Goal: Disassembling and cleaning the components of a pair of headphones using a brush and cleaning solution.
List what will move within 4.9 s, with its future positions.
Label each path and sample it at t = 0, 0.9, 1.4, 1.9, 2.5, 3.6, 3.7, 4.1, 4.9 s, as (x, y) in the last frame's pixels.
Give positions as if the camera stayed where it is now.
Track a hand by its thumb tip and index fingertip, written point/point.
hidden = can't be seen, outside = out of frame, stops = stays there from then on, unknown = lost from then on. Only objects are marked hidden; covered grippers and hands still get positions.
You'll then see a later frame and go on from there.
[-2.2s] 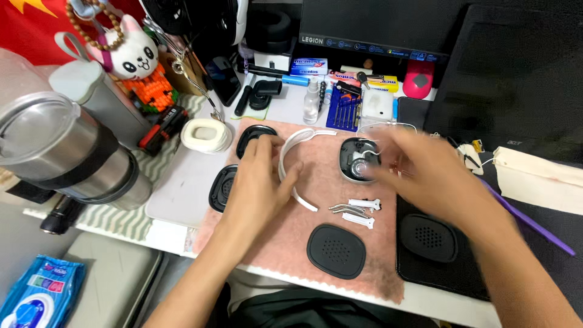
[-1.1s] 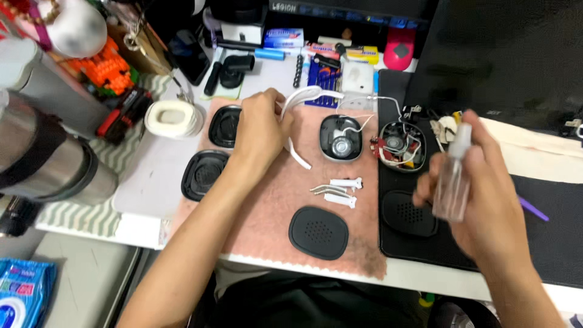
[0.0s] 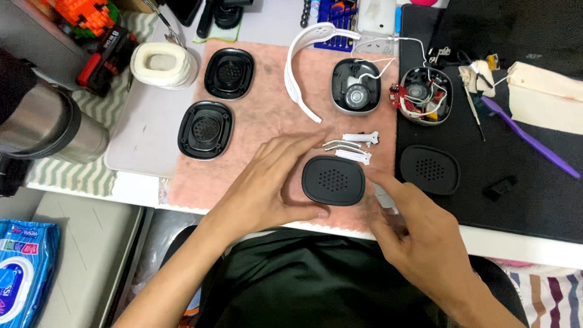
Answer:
small clear spray bottle: (387, 202) (496, 204) (342, 98) (279, 98) stops
black perforated oval speaker cover: (333, 180) (333, 180) (332, 189) (310, 188) (350, 204) (335, 152) (332, 153) (324, 154) (336, 162)
small black cleaning brush: (499, 189) (499, 189) (499, 189) hidden hidden (368, 154) (374, 155) (349, 184) (360, 192)
left hand: (328, 218)/(325, 138) (334, 216)/(330, 136) (327, 218)/(314, 171) (305, 219)/(296, 150) (330, 232)/(355, 148) (296, 109)/(348, 103) (295, 110)/(349, 104) (294, 114)/(349, 120) (311, 124)/(365, 130)
right hand: (370, 209)/(370, 176) (472, 207)/(483, 169) (319, 120)/(329, 78) (376, 103)/(375, 92) (509, 191)/(506, 189) (382, 167)/(375, 149) (384, 166)/(382, 156) (353, 203)/(349, 188) (387, 176)/(384, 172)

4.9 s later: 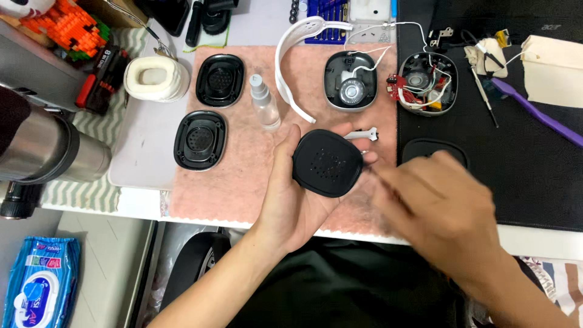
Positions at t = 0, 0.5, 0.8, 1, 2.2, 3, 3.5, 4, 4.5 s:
black perforated oval speaker cover: (328, 163) (336, 169) (335, 168) (336, 168) (344, 175) (345, 192) (338, 207) (343, 192) (338, 186)
small black cleaning brush: (343, 199) (351, 203) (343, 205) (369, 159) (369, 150) hidden hidden hidden hidden
left hand: (295, 127)/(352, 129) (308, 131)/(363, 138) (307, 133)/(362, 138) (309, 131)/(363, 136) (325, 141)/(365, 142) (324, 147)/(379, 186) (334, 167)/(356, 215) (335, 149)/(378, 176) (334, 143)/(361, 208)
right hand: (380, 176)/(376, 172) (353, 218)/(347, 203) (353, 215)/(350, 202) (384, 164)/(378, 160) (372, 147)/(371, 154) (368, 162)/(372, 171) (351, 193)/(359, 186) (339, 227)/(343, 217) (365, 166)/(366, 174)

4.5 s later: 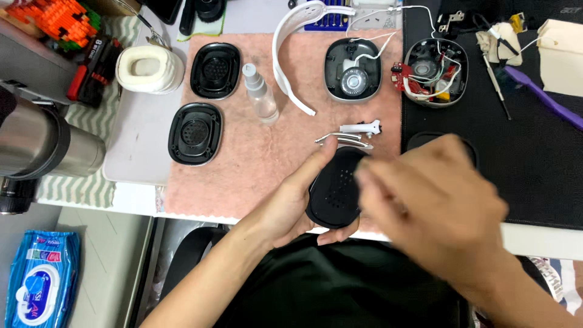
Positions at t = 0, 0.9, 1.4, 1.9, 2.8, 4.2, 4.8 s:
black perforated oval speaker cover: (338, 188) (339, 168) (336, 169) (336, 175) (335, 173) (332, 168) (333, 168)
small black cleaning brush: hidden (330, 197) hidden hidden (330, 182) (376, 162) (361, 151)
left hand: (334, 142)/(362, 211) (324, 136)/(354, 164) (321, 138)/(372, 145) (326, 141)/(377, 145) (321, 139)/(370, 145) (315, 134)/(370, 136) (317, 134)/(370, 136)
right hand: (366, 167)/(367, 176) (339, 203)/(329, 199) (322, 201)/(322, 188) (326, 190)/(334, 196) (336, 176)/(346, 188) (371, 163)/(376, 164) (363, 150)/(372, 156)

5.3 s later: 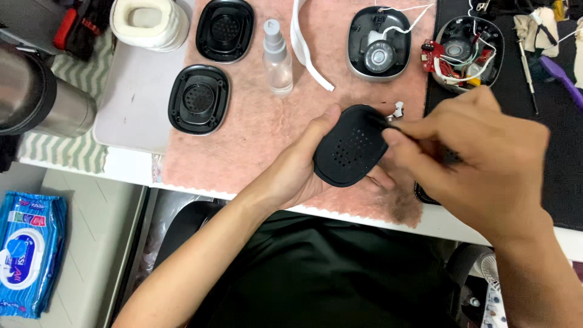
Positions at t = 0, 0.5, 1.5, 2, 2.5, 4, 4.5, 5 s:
black perforated oval speaker cover: (351, 146) (355, 141) (351, 143) (352, 141) (349, 136) (337, 161) (339, 166) (340, 173)
small black cleaning brush: (388, 125) (376, 163) hidden hidden hidden (360, 149) (334, 197) (357, 150)
left hand: (337, 108)/(393, 111) (339, 111)/(381, 115) (337, 109)/(387, 107) (335, 107)/(382, 103) (332, 103)/(378, 100) (354, 230)/(369, 122) (354, 236)/(377, 127) (343, 246)/(361, 135)
right hand: (387, 129)/(399, 135) (386, 178)/(407, 190) (367, 135)/(377, 139) (386, 132)/(398, 133) (368, 182)/(381, 191) (374, 159)/(366, 138) (349, 206)/(340, 195) (365, 159)/(365, 140)

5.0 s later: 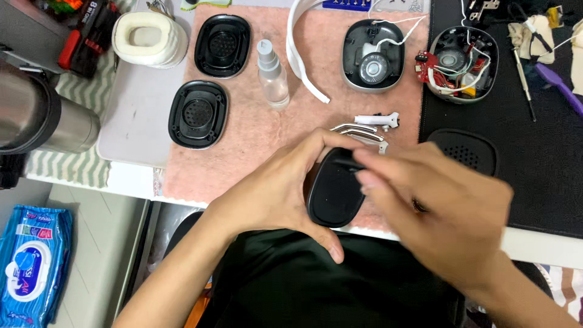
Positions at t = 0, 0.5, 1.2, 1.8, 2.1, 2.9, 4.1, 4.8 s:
black perforated oval speaker cover: (337, 188) (333, 171) (346, 192) (345, 186) (348, 193) (345, 182) (341, 176) (341, 174)
small black cleaning brush: (353, 165) (324, 208) hidden hidden (364, 162) hidden hidden (397, 138)
left hand: (341, 262)/(357, 149) (352, 224)/(339, 135) (350, 262)/(359, 149) (347, 258)/(356, 144) (351, 264)/(359, 149) (351, 254)/(352, 147) (348, 244)/(351, 140) (342, 247)/(359, 134)
right hand: (361, 174)/(360, 156) (335, 207)/(328, 205) (363, 191)/(354, 177) (372, 171)/(367, 171) (381, 158)/(371, 160) (354, 189)/(356, 182) (386, 172)/(370, 161) (407, 133)/(409, 130)

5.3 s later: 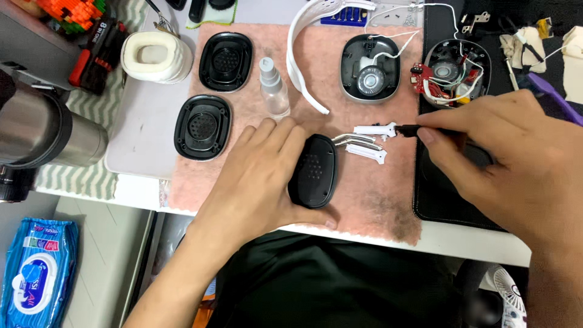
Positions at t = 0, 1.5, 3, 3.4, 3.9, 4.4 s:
black perforated oval speaker cover: (313, 171) (300, 166) stops
black perforated oval speaker cover: (460, 159) (455, 166) (374, 201) (374, 201) (377, 196) (381, 201)
small black cleaning brush: (414, 130) (483, 151) (370, 183) (370, 182) (366, 227) (385, 173)
left hand: (336, 231)/(321, 125) (388, 201)/(380, 175) (362, 247)/(363, 138) (365, 246)/(366, 138) stops
right hand: (425, 126)/(424, 119) (490, 172)/(490, 157) (388, 209)/(377, 184) (386, 204)/(374, 185) (373, 231)/(365, 225) (391, 182)/(396, 176)

